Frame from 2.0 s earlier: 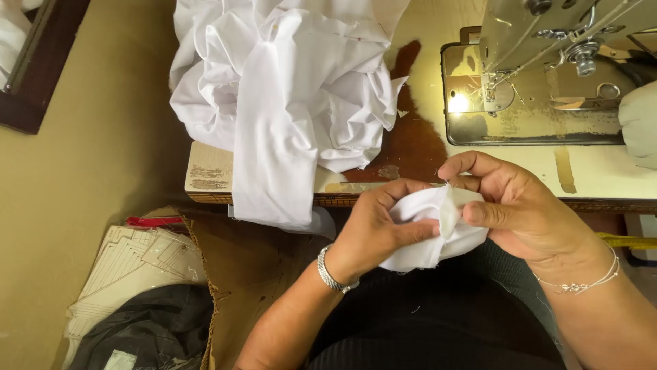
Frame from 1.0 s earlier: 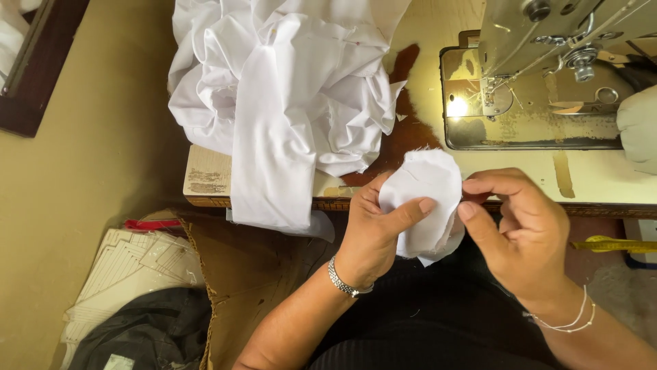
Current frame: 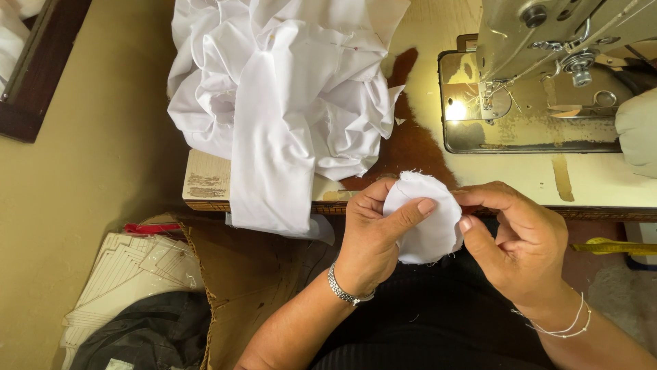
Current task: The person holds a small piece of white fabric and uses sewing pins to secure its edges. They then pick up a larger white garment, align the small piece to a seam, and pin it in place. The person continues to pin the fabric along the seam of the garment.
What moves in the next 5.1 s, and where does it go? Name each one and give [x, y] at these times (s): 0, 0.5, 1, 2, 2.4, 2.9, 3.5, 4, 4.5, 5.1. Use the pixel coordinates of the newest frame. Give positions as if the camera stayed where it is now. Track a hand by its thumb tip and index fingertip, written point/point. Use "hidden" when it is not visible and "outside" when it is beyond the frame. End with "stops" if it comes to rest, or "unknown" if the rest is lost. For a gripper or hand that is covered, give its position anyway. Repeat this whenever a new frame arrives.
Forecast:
small white fabric piece: [425, 218] [425, 220] [418, 217] [425, 216] [424, 217] [440, 246] [468, 244] [448, 245] [445, 239] [433, 251]
left hand: [428, 203]/[419, 198] [436, 212]/[427, 205] [440, 204]/[432, 206] [434, 198]/[421, 218] [432, 198]/[421, 218] [464, 249]/[444, 242] [437, 275]/[465, 222] [420, 220]/[405, 215] [419, 227]/[407, 221] [404, 222]/[393, 218]
right hand: [464, 216]/[462, 200] [460, 205]/[464, 198] [448, 202]/[452, 201] [452, 207]/[439, 189] [446, 206]/[437, 190] [465, 193]/[410, 179] [495, 205]/[512, 228] [511, 257]/[498, 239] [529, 248]/[519, 239] [526, 295]/[484, 251]

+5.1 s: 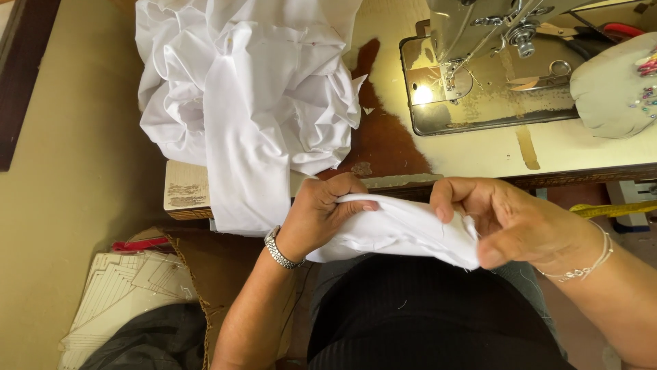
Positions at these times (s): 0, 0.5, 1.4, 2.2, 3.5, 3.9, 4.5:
small white fabric piece: [402, 230] [464, 192] [409, 242] [453, 235] [413, 207] [421, 214] [440, 246]
left hand: [375, 207]/[366, 204] [441, 257]/[423, 243] [397, 215]/[400, 202] [434, 244]/[436, 229] [415, 176]/[411, 157] [428, 188]/[428, 168] [459, 215]/[459, 208]
right hand: [484, 259]/[448, 224] [516, 144]/[521, 158] [562, 172]/[636, 117] outside unknown

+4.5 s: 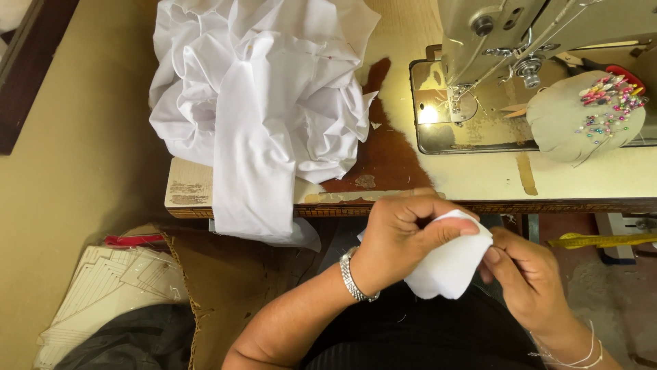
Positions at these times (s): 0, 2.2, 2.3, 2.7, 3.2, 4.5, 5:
small white fabric piece: [450, 259] [337, 199] [362, 201] [369, 223] [400, 252] [456, 254] [467, 251]
left hand: [470, 230]/[469, 223] [328, 62]/[340, 143] [326, 67]/[340, 146] [267, 81]/[297, 147] [351, 191]/[341, 218] [453, 260]/[443, 215] [456, 243]/[440, 239]
right hand: [488, 250]/[481, 268] [611, 201]/[577, 214] [435, 234]/[433, 178] [435, 224]/[436, 220] [457, 248]/[449, 225] [459, 249]/[471, 229] [469, 247]/[479, 237]

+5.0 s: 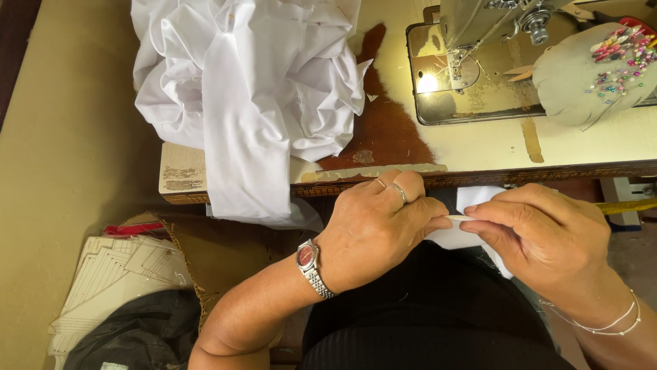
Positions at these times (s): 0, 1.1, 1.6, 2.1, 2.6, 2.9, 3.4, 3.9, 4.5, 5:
small white fabric piece: [462, 224] [472, 224] [528, 231] [507, 216] [513, 216] [513, 218] [508, 211] [500, 208] [514, 200] [527, 197]
sewing pin: hidden hidden hidden hidden hidden hidden [541, 175] [519, 191] hidden hidden
left hand: [449, 215]/[434, 212] [454, 230]/[454, 217] [514, 194]/[514, 194] [495, 192]/[491, 192] [489, 192]/[489, 191] [494, 194]/[490, 192] [494, 187]/[492, 194] [495, 186]/[496, 193] [493, 188]/[483, 193] [506, 190]/[498, 192]
right hand: [464, 220]/[474, 209] [476, 217]/[481, 220] [537, 193]/[537, 198] [497, 92]/[494, 92] [472, 79]/[467, 90] [479, 81]/[473, 89] [549, 178]/[535, 169] [528, 198]/[532, 194] [522, 199]/[525, 202] [516, 208]/[515, 208]

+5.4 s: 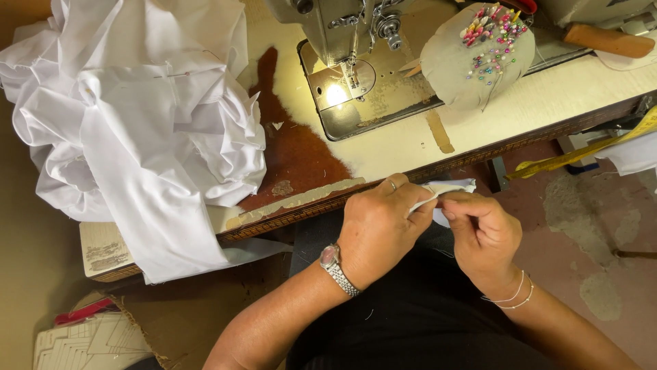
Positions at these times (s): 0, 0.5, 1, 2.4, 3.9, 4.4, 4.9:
small white fabric piece: [441, 197] [444, 209] [423, 234] [412, 220] [413, 216] [410, 210] [390, 209]
left hand: [424, 197]/[422, 205] [438, 212]/[432, 205] [431, 220]/[441, 216] [395, 199]/[405, 182] [397, 213]/[383, 191] [387, 212]/[376, 209] [400, 207]/[388, 196]
right hand: [448, 205]/[446, 204] [464, 206]/[460, 209] [461, 205]/[458, 207] [435, 216]/[442, 194] [439, 200]/[443, 194] [441, 201]/[445, 191] [415, 218]/[428, 198]

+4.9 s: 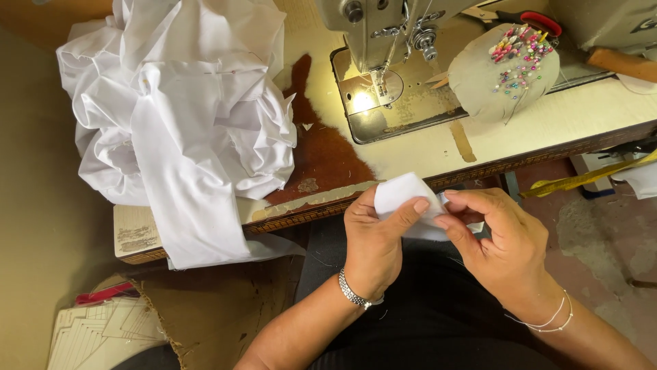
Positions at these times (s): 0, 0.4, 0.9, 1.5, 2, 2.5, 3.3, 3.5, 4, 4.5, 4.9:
small white fabric piece: [415, 206] [419, 209] [420, 210] [427, 214] [430, 220] [437, 228] [453, 204] [448, 200] [446, 200] [433, 197] [434, 198]
sewing pin: hidden hidden hidden hidden hidden hidden hidden [530, 88] [557, 83] [451, 207] [450, 192]
left hand: [424, 204]/[413, 193] [426, 204]/[414, 197] [431, 206]/[417, 196] [429, 213]/[399, 194] [442, 206]/[434, 203] [442, 209]/[444, 200] [441, 173]/[442, 173] [436, 167]/[437, 167] [433, 166]/[434, 163] [436, 168]/[437, 164] [437, 173]/[439, 167]
right hand: [438, 216]/[452, 197] [440, 212]/[454, 199] [437, 213]/[448, 200] [448, 209]/[449, 206] [447, 217]/[448, 211] [449, 220]/[452, 220] [546, 88]/[547, 77] [536, 83]/[545, 80] [594, 64]/[586, 66] [465, 191]/[478, 193] [455, 187]/[469, 189]

